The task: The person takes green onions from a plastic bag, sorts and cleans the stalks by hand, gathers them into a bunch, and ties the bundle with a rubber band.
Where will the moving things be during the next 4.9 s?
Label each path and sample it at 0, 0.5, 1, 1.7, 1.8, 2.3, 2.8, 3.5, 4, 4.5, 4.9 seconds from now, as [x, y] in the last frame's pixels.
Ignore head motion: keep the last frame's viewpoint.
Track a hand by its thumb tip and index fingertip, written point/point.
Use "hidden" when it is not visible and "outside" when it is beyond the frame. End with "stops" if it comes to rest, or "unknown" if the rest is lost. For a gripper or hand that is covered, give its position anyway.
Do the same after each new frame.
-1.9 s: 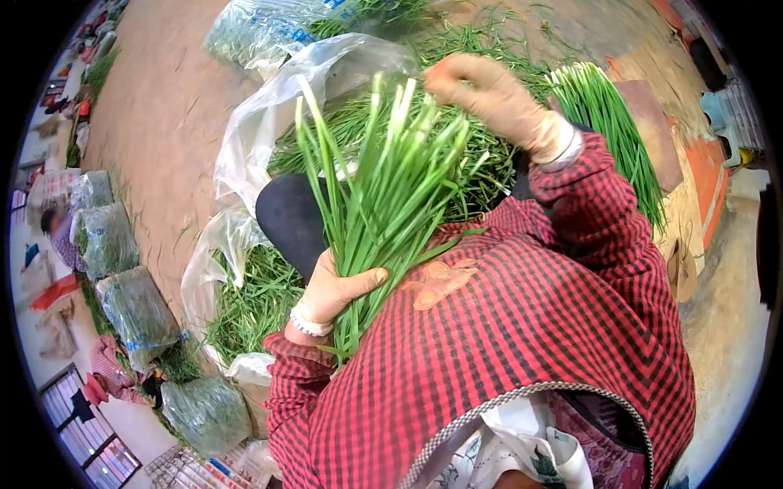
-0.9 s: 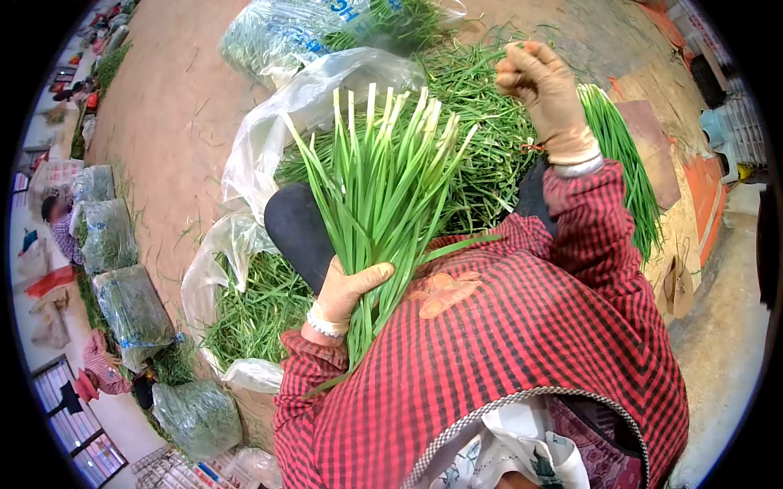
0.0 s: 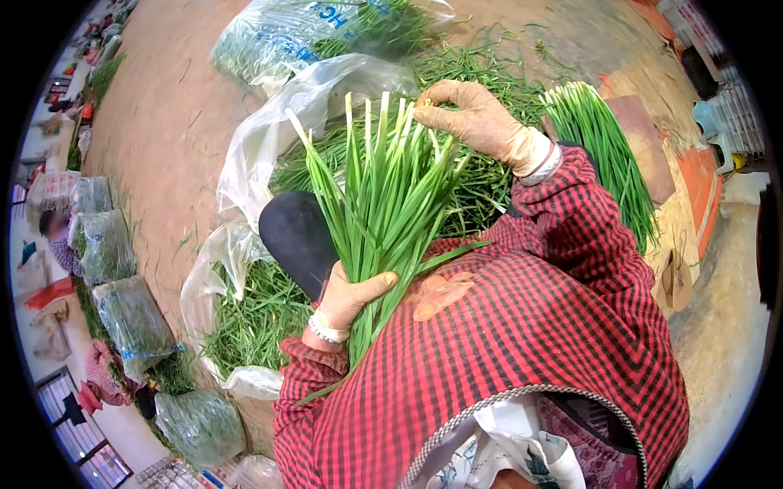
handful of green onions: [382, 218] [385, 221] [402, 231] [410, 228] [401, 227] [390, 221] [359, 204] [372, 207] [367, 208] [368, 208] [346, 228]
left hand: [393, 276]/[390, 252] [383, 289]/[387, 247] [388, 306]/[392, 260] [397, 309]/[404, 264] [393, 304]/[397, 260] [392, 291]/[391, 255] [360, 272]/[367, 246] [368, 288]/[376, 246] [369, 289]/[375, 246] [372, 281]/[373, 243] [350, 289]/[350, 258]
right hand: [416, 119]/[420, 115] [472, 70]/[461, 74] [449, 144]/[431, 144] [469, 142]/[453, 137] [480, 106]/[470, 100] [416, 151]/[418, 136] [476, 103]/[479, 74] [443, 132]/[439, 142] [473, 100]/[464, 90] [434, 172]/[439, 159] [515, 105]/[521, 88]

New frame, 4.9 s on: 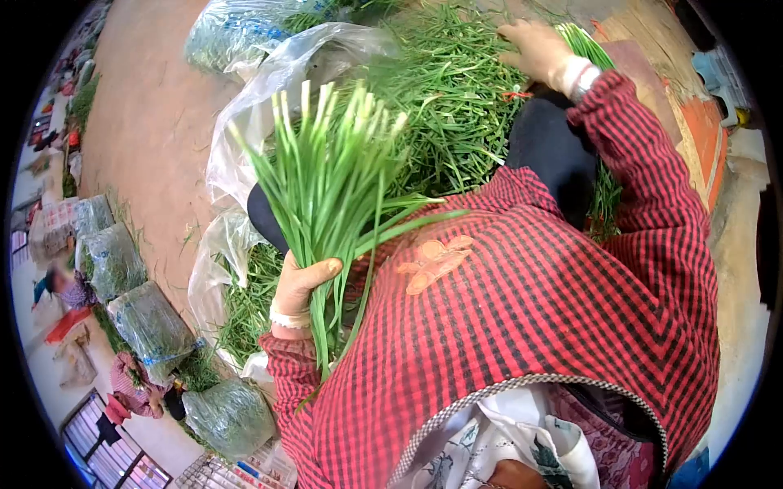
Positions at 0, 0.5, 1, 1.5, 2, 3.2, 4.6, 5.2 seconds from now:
handful of green onions: [328, 199] [400, 109] [449, 66] [399, 139] [408, 141] [298, 35] [611, 104] [600, 109]
left hand: [338, 264]/[337, 231] [429, 167]/[428, 151] [299, 90]/[347, 57] [331, 71]/[347, 27] [340, 74]/[357, 36] outside [381, 78]/[387, 72] [579, 94]/[551, 99]
right hand: [499, 49]/[503, 32] [446, 40]/[375, 77] [432, 54]/[381, 51] [386, 65]/[384, 63] [372, 36]/[371, 48] [309, 112]/outside [632, 43]/[600, 24] [590, 86]/[612, 65]

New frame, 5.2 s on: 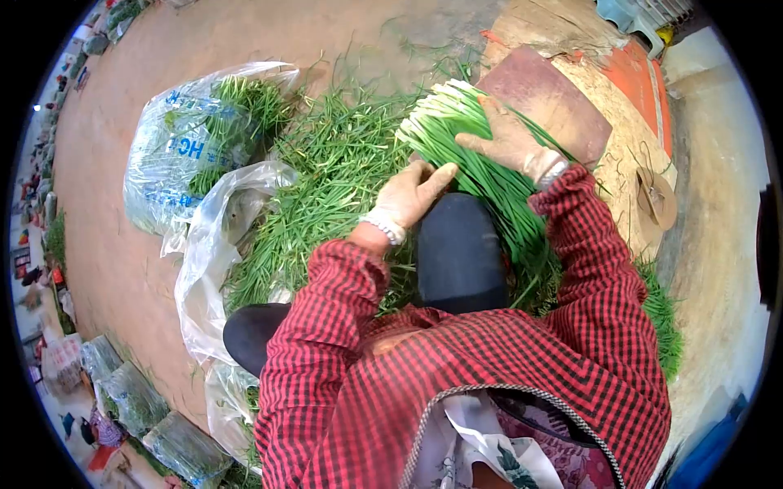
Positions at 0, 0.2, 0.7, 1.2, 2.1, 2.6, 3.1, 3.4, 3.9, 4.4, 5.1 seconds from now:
large bunch of green onions: [499, 189] [489, 170] [474, 175] [474, 179] [474, 179] [462, 169] [502, 175] [512, 179] [498, 162] [476, 170] [477, 167]
small bunch of green onions: hidden hidden hidden hidden hidden [471, 136] [604, 160] [633, 129] [547, 108] [546, 116] [546, 116]
red rubber band: [411, 214] [411, 214] [411, 214] [411, 214] [411, 214] [411, 214] hidden hidden hidden [428, 204] [415, 212]
left hand: [451, 171]/[433, 178] [461, 169]/[436, 185] [454, 168]/[431, 184] [420, 134]/[427, 126] [435, 134]/[431, 111] [407, 89]/[416, 77] [494, 134]/[490, 123] [501, 160]/[490, 127] [494, 125]/[493, 100] [414, 211]/[409, 207] [422, 131]/[413, 105]
right hand: [468, 141]/[485, 98] [485, 106]/[488, 90] [452, 122]/[455, 118] [448, 152]/[455, 109] [453, 127]/[453, 107] [455, 130]/[455, 102] [591, 121]/[591, 89] [602, 87]/[610, 66] [512, 84]/[527, 56] [483, 119]/[496, 114] [485, 114]/[494, 110]

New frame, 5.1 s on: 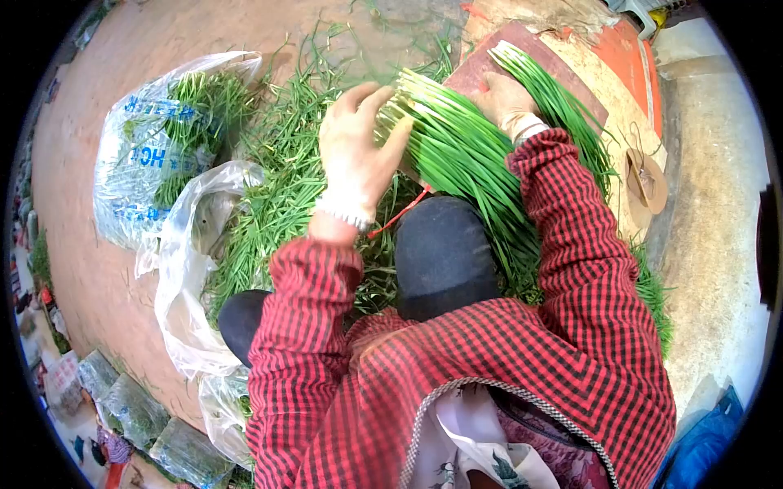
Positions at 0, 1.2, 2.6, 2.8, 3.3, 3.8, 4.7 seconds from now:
large bunch of green onions: [471, 159] [469, 153] [461, 147] [464, 147] [450, 148] [455, 149] [502, 170]
red rubber band: [399, 214] [399, 214] [406, 210] [412, 210] [412, 205] [424, 171] [463, 140]
left hand: [405, 121]/[392, 91] [351, 139]/[355, 149] [406, 209]/[416, 193] [413, 211]/[421, 198] [413, 211]/[421, 200] [421, 188]/[428, 181] [464, 153]/[464, 158]
right hand: [474, 94]/[484, 89] [482, 87]/[491, 95] [481, 98]/[491, 102] [492, 98]/[498, 103] [469, 96]/[486, 90] [468, 93]/[473, 85] [471, 131]/[466, 124]

